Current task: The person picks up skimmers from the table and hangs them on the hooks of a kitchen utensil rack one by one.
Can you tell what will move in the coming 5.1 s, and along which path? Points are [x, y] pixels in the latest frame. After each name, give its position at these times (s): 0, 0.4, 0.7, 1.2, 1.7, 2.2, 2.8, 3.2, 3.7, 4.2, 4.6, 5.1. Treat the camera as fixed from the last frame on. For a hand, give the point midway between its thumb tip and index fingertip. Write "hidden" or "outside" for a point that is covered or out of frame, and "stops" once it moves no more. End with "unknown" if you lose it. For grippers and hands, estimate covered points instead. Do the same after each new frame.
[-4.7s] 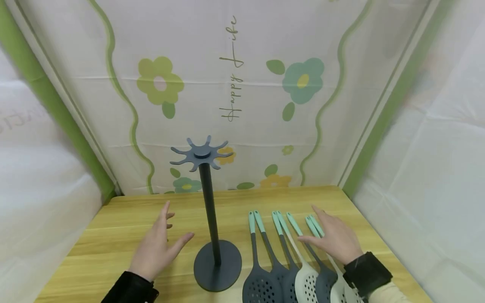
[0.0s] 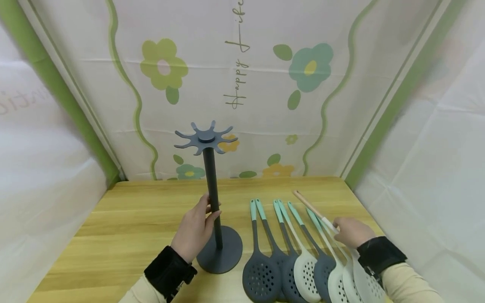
white skimmer with wooden handle: [338, 233] [335, 233] [331, 234] [327, 236] [324, 236] [321, 235] [318, 235] [317, 236] [313, 235] [311, 234] [310, 233] [308, 230]
right hand: [337, 236] [333, 236] [329, 237] [323, 239] [320, 239] [316, 240] [313, 240] [311, 239] [307, 239] [304, 237] [302, 235] [299, 231]

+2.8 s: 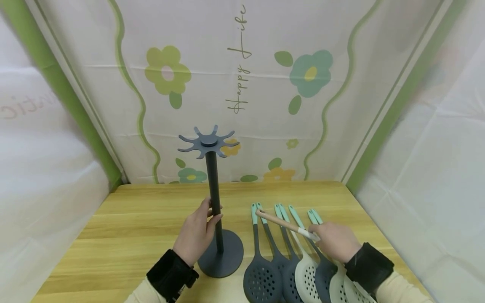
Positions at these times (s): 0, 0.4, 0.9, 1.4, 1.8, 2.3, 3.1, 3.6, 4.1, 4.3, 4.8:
white skimmer with wooden handle: [319, 239] [318, 239] [314, 238] [312, 237] [311, 236] [309, 233] [302, 231] [300, 228] [295, 224] [295, 224] [291, 220]
right hand: [314, 244] [312, 243] [308, 242] [305, 241] [302, 238] [300, 234] [293, 230] [290, 226] [288, 225] [287, 225] [284, 221]

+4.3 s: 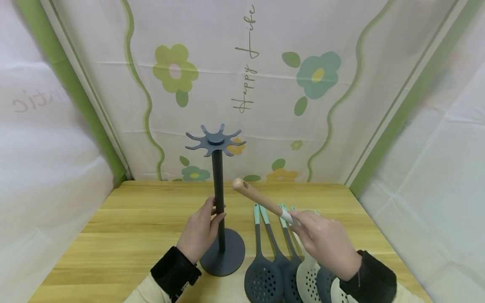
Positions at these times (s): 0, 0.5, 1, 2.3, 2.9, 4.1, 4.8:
white skimmer with wooden handle: [298, 225] [295, 221] [288, 218] [274, 203] [270, 205] [252, 207] [247, 207]
right hand: [290, 226] [287, 222] [283, 220] [268, 206] [264, 207] [245, 209] [240, 212]

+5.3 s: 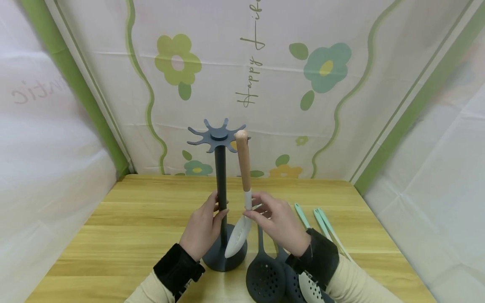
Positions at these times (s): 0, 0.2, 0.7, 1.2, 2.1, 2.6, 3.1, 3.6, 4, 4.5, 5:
right hand: [244, 208] [245, 206] [251, 206] [261, 206] [277, 205] [288, 206] [298, 208] [306, 214] [315, 220] [324, 227] [330, 231]

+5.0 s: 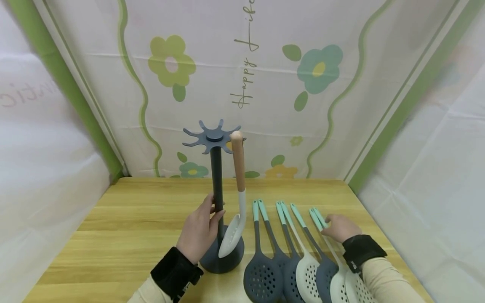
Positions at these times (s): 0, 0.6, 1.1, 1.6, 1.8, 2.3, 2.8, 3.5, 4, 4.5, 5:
white skimmer with mint handle: [343, 253] [343, 253] [343, 253] [343, 253] [343, 254] [345, 250] [344, 245] [339, 240] [336, 237] [332, 235] [329, 230]
right hand: [326, 230] [337, 241] [344, 247] [344, 245] [344, 245] [343, 242] [337, 235] [331, 230] [325, 226] [322, 224] [317, 220]

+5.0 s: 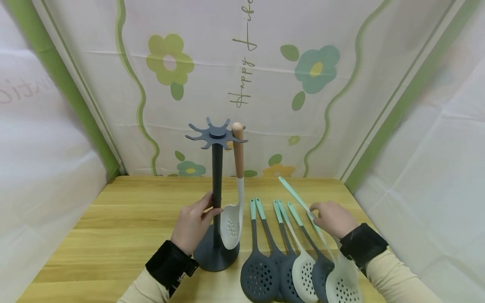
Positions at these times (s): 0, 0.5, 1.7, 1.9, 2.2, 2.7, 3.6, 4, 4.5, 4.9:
white skimmer with mint handle: [325, 228] [321, 222] [308, 214] [306, 213] [303, 213] [296, 211] [289, 207] [288, 202] [283, 197] [280, 193]
right hand: [314, 219] [309, 212] [299, 203] [297, 202] [294, 203] [289, 203] [284, 203] [283, 199] [279, 194] [276, 190]

